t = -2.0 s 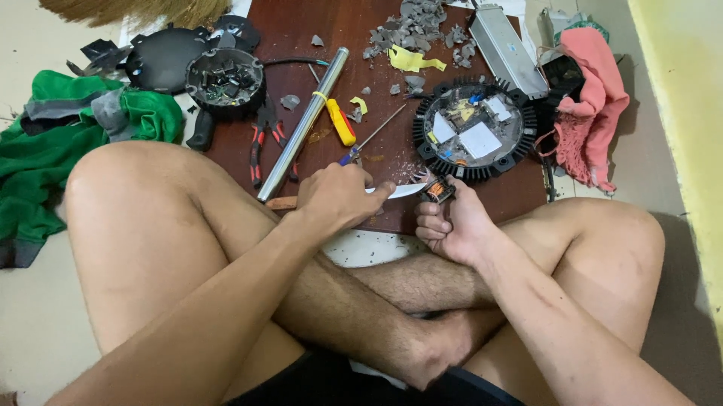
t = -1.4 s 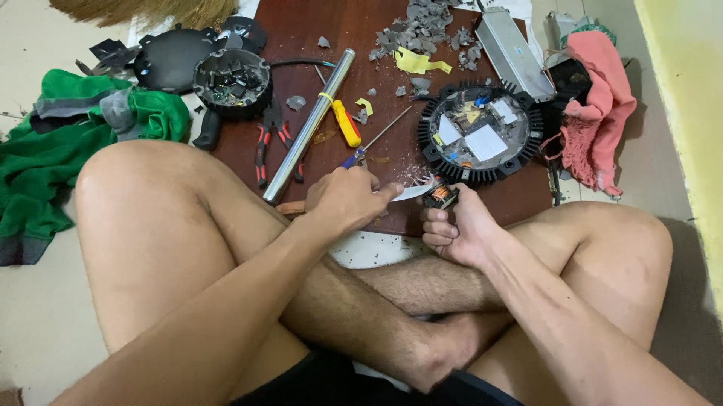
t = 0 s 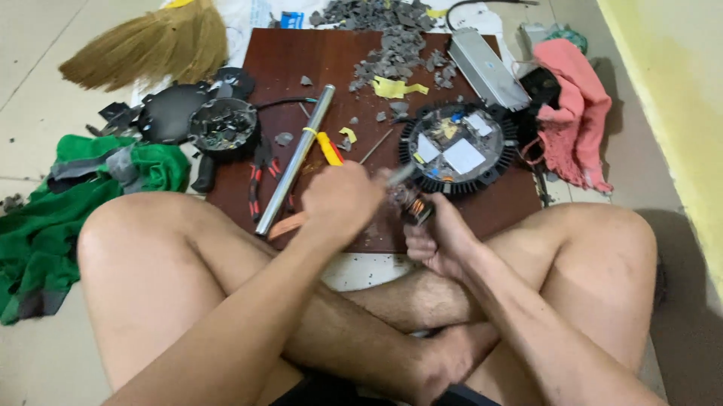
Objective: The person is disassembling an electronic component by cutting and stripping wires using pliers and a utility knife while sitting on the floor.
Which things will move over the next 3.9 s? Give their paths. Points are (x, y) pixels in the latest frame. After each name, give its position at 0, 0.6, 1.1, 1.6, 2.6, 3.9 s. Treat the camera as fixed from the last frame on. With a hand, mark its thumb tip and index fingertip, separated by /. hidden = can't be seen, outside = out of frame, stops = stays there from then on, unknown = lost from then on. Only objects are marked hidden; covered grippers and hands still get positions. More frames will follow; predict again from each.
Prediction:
wooden-handled knife: (345, 201) (354, 206) (355, 207) stops
small copper-wound transformer: (416, 209) (432, 204) (429, 209) (420, 214) stops
left hand: (391, 182)/(360, 193) (376, 198)/(373, 195) (385, 194)/(384, 191) (421, 201)/(410, 203) (397, 206)/(394, 219) (403, 202)/(404, 196)
right hand: (419, 193)/(413, 217) (443, 189)/(417, 197) (443, 188)/(411, 198) (433, 191)/(412, 198) (425, 196)/(406, 204) (433, 185)/(401, 209)

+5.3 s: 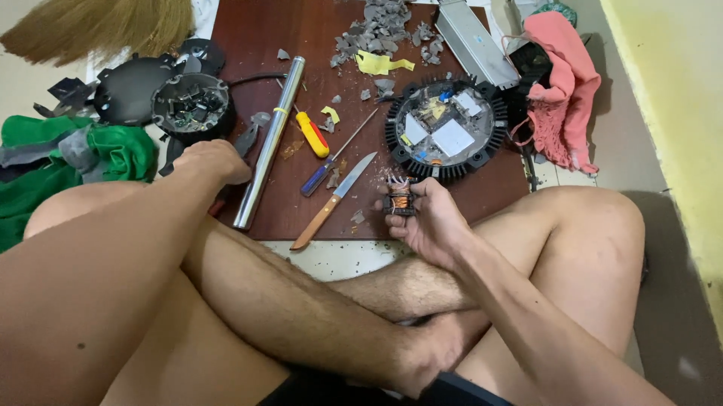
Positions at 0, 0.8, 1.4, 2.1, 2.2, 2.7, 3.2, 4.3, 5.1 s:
small copper-wound transformer: (399, 202) (413, 196) (396, 203) (384, 203) (388, 196) (400, 200) (411, 200) (399, 203) (398, 208)
red and black pliers: (235, 158) (317, 149) (336, 192) (333, 204) (329, 197) (355, 208) (350, 165) (328, 194) (340, 202)
left hand: (246, 175)/(219, 167) (293, 183)/(296, 161) (322, 209)/(327, 180) (320, 213)/(323, 196) (331, 201)/(316, 189) (346, 217)/(337, 208) (351, 184)/(337, 176) (331, 206)/(325, 179) (328, 205)/(326, 197)
right hand: (411, 185)/(384, 189) (424, 176)/(402, 191) (369, 207)/(391, 196) (372, 202)/(383, 205) (397, 159)/(395, 174) (401, 185)/(396, 206) (419, 182)/(401, 193) (400, 178)/(389, 196) (401, 179)/(387, 197)

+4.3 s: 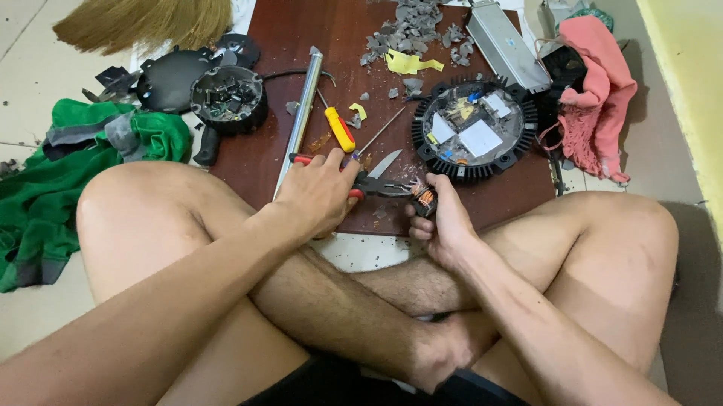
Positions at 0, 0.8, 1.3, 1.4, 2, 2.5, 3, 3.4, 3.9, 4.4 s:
small copper-wound transformer: (424, 198) (423, 204) (411, 200) (410, 198) (413, 181) (446, 166) (528, 135) (530, 134) (533, 132) hidden
red and black pliers: (358, 184) (368, 193) (355, 198) (352, 188) (306, 159) (316, 177) stops
shiny metal pipe: (297, 135) (297, 135) (297, 135) (297, 135) (297, 135) (298, 133) (302, 132) (307, 137) (341, 111) (441, 176)
round black finned housing with circuit board: (473, 127) (473, 127) (473, 127) (473, 127) (473, 127) (473, 127) (470, 129) (501, 138) (473, 141) (469, 144)
left hand: (357, 198)/(352, 172) (353, 198)/(351, 190) (351, 213)/(347, 204) (348, 202)/(343, 191) (318, 164)/(289, 153) (305, 159)/(281, 163) (305, 145)/(293, 160) (308, 148)/(297, 166) (339, 135)/(326, 155) (423, 226)/(403, 244)
right hand: (427, 174)/(414, 192) (427, 176)/(412, 193) (410, 174)/(407, 191) (402, 178)/(408, 188) (415, 166)/(411, 168) (430, 173)/(450, 159) (493, 137)/(534, 133) (546, 126)/(574, 131) (492, 141)/(546, 126) (474, 153)/(511, 138)

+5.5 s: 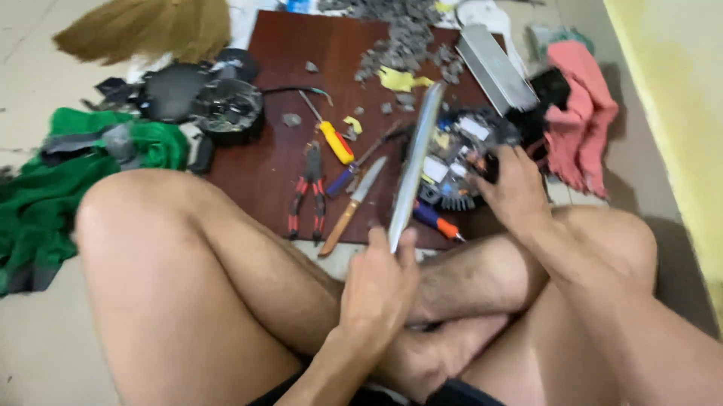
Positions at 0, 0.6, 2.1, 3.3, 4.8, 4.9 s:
small copper-wound transformer: (488, 166) (495, 156) (462, 189) (500, 155) (506, 160) (499, 161)
shiny metal pipe: (411, 175) (441, 164) (421, 182) (430, 202) (453, 207) (454, 189)
left hand: (409, 233)/(389, 248) (427, 230)/(407, 253) (413, 227)/(395, 245) (417, 247)/(399, 266) (435, 254)/(410, 264) (442, 236)/(421, 256)
right hand: (472, 177)/(487, 149) (478, 167)/(505, 150) (453, 205)/(482, 192) (492, 170)/(508, 149) (503, 169)/(514, 153) (497, 172)/(518, 156)

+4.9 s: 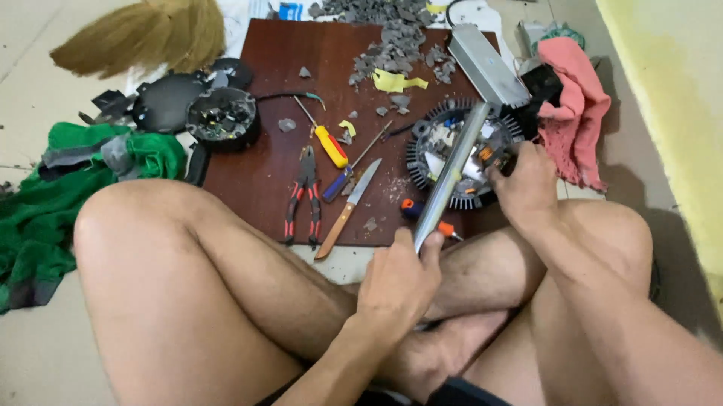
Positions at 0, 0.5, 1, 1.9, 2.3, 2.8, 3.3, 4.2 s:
small copper-wound transformer: (495, 158) (497, 157) (504, 163) (508, 162) (483, 146) (460, 144) (439, 142) (401, 193)
shiny metal pipe: (447, 186) (466, 157) (494, 115) (463, 195) (436, 159) (429, 188) (360, 162) (382, 183)
left hand: (436, 234)/(416, 255) (444, 219)/(423, 234) (473, 197)/(443, 213) (449, 242)/(427, 260) (429, 206)/(408, 227) (420, 231)/(401, 248) (365, 190)/(348, 202) (396, 192)/(384, 184)
right hand: (493, 169)/(513, 153) (493, 168)/(513, 153) (495, 167)/(514, 151) (502, 166)/(519, 156) (504, 161)/(527, 142) (519, 161)/(537, 143) (438, 158)/(447, 137) (396, 204)/(407, 188)

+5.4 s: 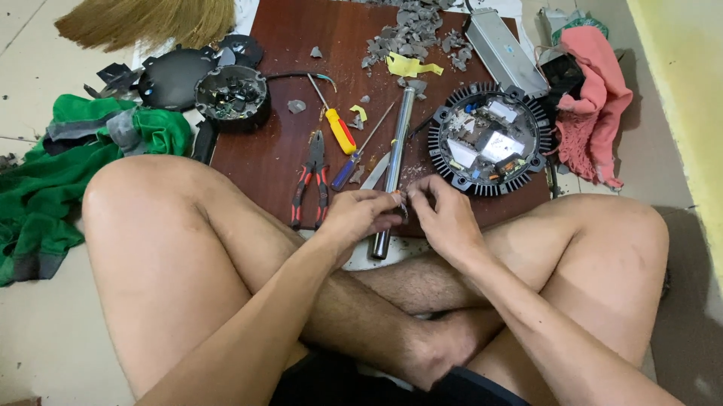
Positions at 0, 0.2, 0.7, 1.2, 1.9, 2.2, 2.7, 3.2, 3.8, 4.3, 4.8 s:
small copper-wound transformer: (402, 203) (401, 204) (402, 207) (401, 200) (399, 208) (399, 205) (403, 206) (422, 184) (431, 178) (442, 186) (440, 191)
red and black pliers: (313, 177) (313, 177) (313, 177) (313, 177) (313, 177) (313, 177) (313, 177) (314, 174) (313, 171) (374, 182) (386, 198)
left hand: (403, 196)/(395, 199) (399, 190)/(393, 196) (399, 191)/(395, 201) (403, 193)/(397, 201) (397, 196)/(396, 200) (399, 202)/(394, 194) (394, 206)/(392, 200) (355, 178)/(330, 161) (320, 168)/(301, 171) (363, 200)/(367, 177) (376, 223)/(375, 199)
right hand: (413, 189)/(410, 191) (406, 197)/(399, 189) (409, 200)/(398, 191) (408, 201)/(402, 182) (405, 201)/(394, 190) (406, 208)/(404, 177) (399, 209)/(396, 188) (428, 176)/(416, 180) (446, 173)/(425, 180) (450, 177)/(431, 188) (442, 180)/(434, 191)

